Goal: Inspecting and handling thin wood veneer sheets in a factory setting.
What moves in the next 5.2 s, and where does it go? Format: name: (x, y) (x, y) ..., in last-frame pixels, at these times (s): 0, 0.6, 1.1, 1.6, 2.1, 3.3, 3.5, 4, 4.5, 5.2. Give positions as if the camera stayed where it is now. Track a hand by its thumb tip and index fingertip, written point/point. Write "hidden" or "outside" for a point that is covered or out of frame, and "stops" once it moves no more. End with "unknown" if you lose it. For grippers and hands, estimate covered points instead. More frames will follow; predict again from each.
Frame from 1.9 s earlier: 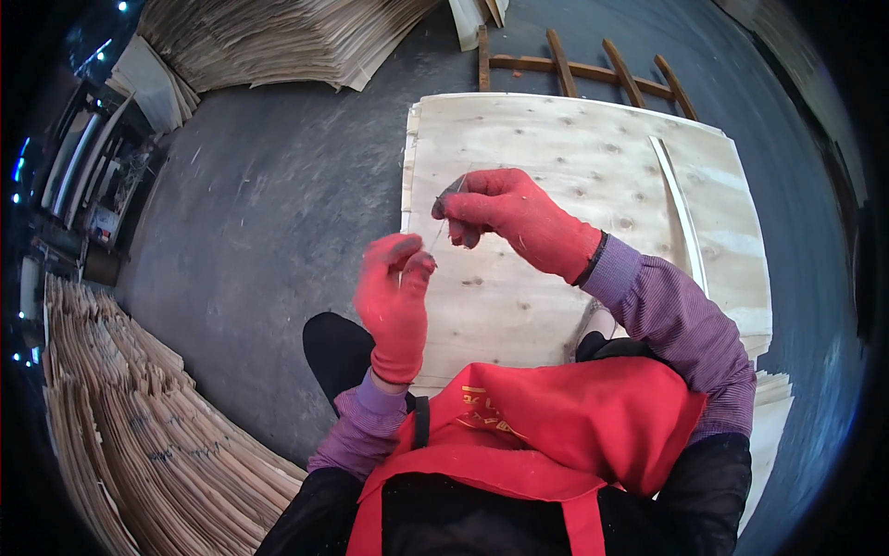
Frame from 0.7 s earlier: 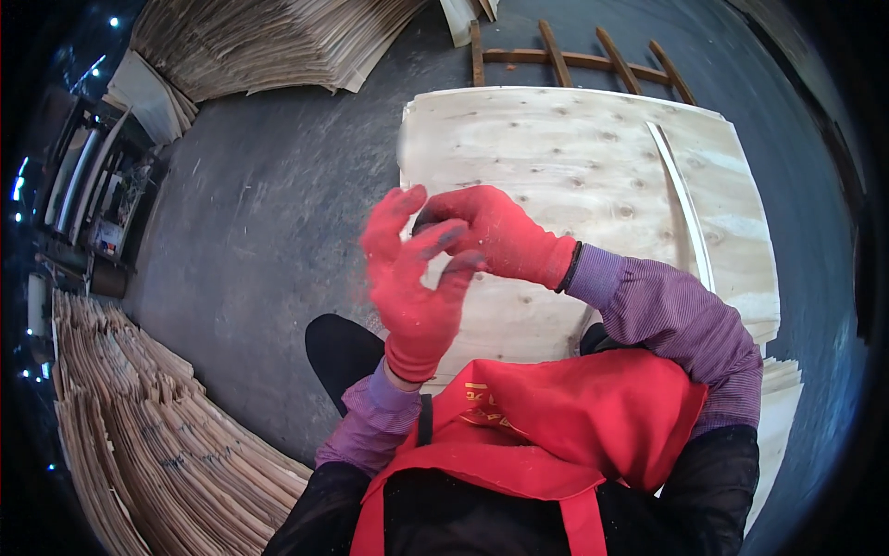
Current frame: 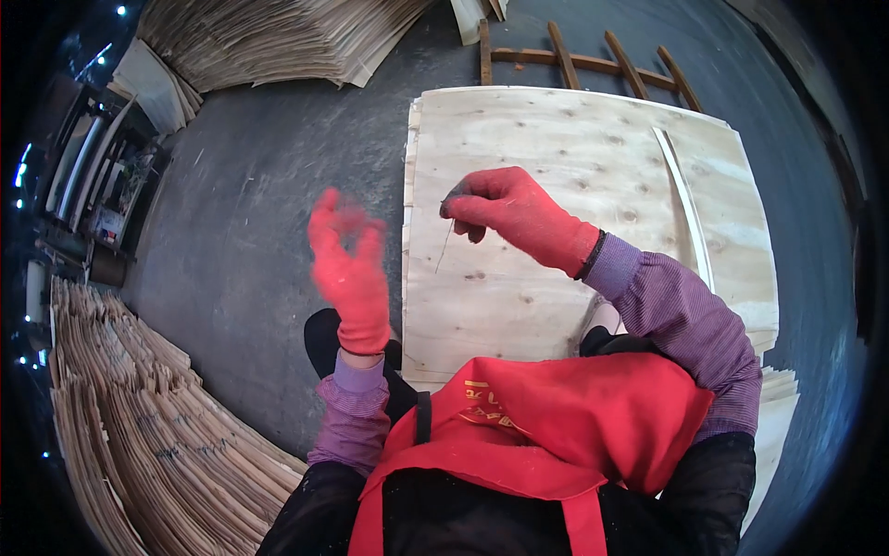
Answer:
thin wood splinter: (444, 246) (453, 230) hidden hidden hidden hidden hidden hidden hidden hidden
left hand: (359, 222)/(363, 206) (447, 260)/(457, 258) (442, 263)/(443, 250) (440, 261)/(448, 258) (406, 245)/(425, 225) (536, 238)/(536, 234) (539, 238)/(539, 234) (549, 237)/(552, 233) (549, 235)/(553, 231) (461, 250)/(468, 239)
right hand: (453, 208)/(456, 224) (458, 200)/(453, 211) (435, 244)/(425, 225) (431, 227)/(430, 219) (434, 229)/(433, 223) (476, 211)/(477, 198) (475, 210)/(474, 199) (490, 214)/(487, 202) (497, 213)/(494, 199) (455, 235)/(448, 220)

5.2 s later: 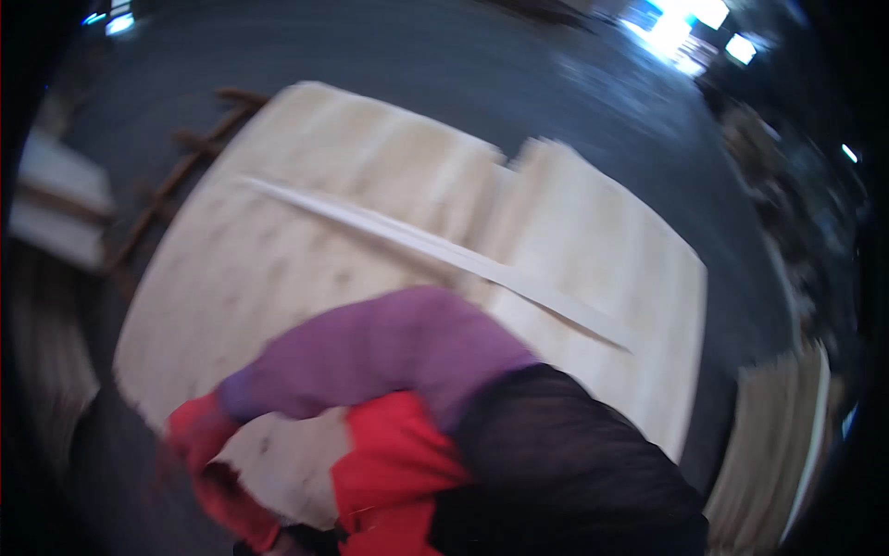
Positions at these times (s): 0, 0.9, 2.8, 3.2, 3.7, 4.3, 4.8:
left hand: (216, 471)/(212, 459) (219, 524)/(216, 513) (221, 520)/(216, 516) (221, 520)/(218, 515) (203, 507)/(197, 493) (283, 492)/(273, 490) (299, 505)/(275, 503)
right hand: (200, 474)/(191, 466) (198, 521)/(205, 517) (211, 526)/(205, 509) (213, 532)/(206, 512) (190, 484)/(184, 482) (187, 476)/(191, 473) (190, 479)/(198, 476)

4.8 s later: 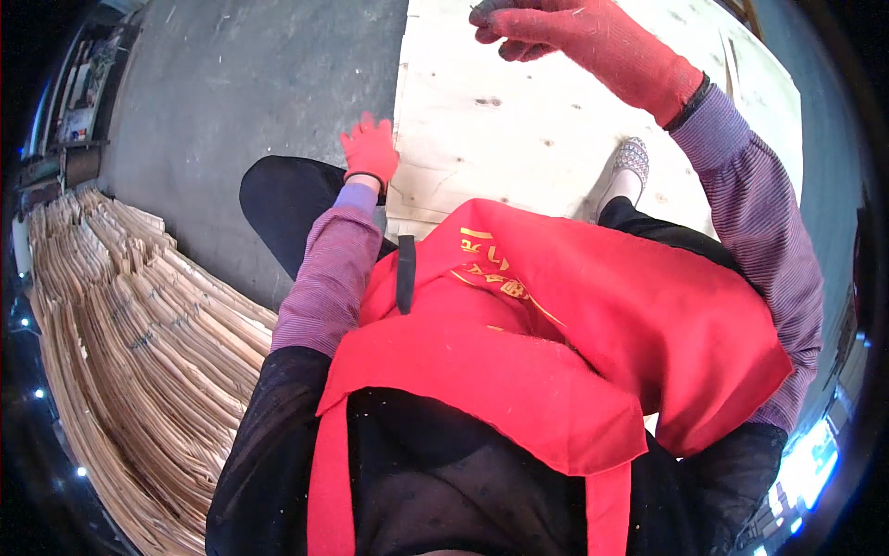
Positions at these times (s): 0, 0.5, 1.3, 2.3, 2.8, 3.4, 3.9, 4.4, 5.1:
left hand: (400, 155)/(389, 125) (446, 164)/(442, 164) (473, 235)/(480, 181) (313, 108)/(307, 106) (320, 100)/(315, 97) (322, 96)/(318, 92) (326, 110)/(316, 99) (323, 109)/(319, 99) (341, 104)/(327, 98)
right hand: (492, 16)/(481, 26) (492, 25)/(479, 30) (485, 23)/(478, 32) (538, 39)/(522, 39) (527, 57)/(516, 66) (505, 58)/(494, 64) (504, 49)/(493, 58) (498, 50)/(489, 59) (516, 50)/(504, 57)

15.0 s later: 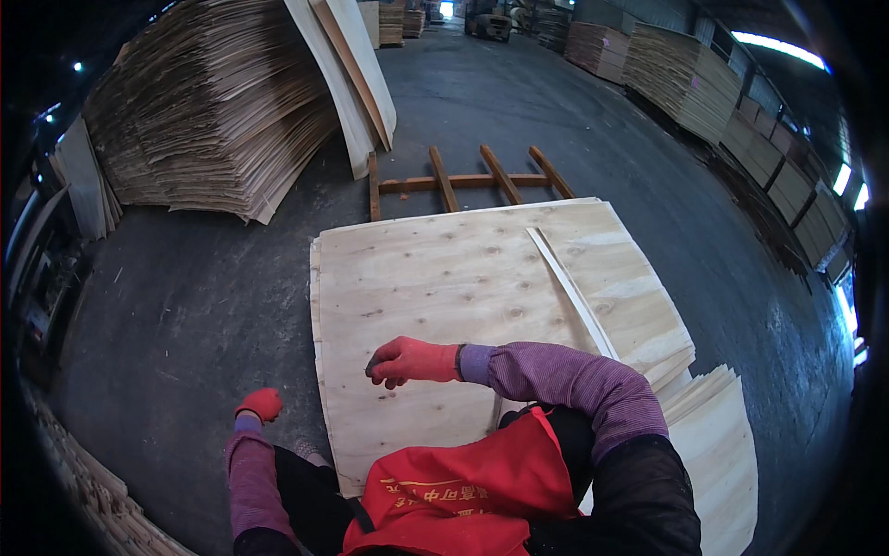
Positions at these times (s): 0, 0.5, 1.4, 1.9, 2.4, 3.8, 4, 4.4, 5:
left hand: (275, 405)/(274, 408) (280, 403)/(275, 409) (275, 411)/(274, 411) (273, 408)/(274, 408) (274, 402)/(273, 404) (275, 407)/(270, 406) (274, 407)/(271, 406) (172, 314)/(154, 304) unknown

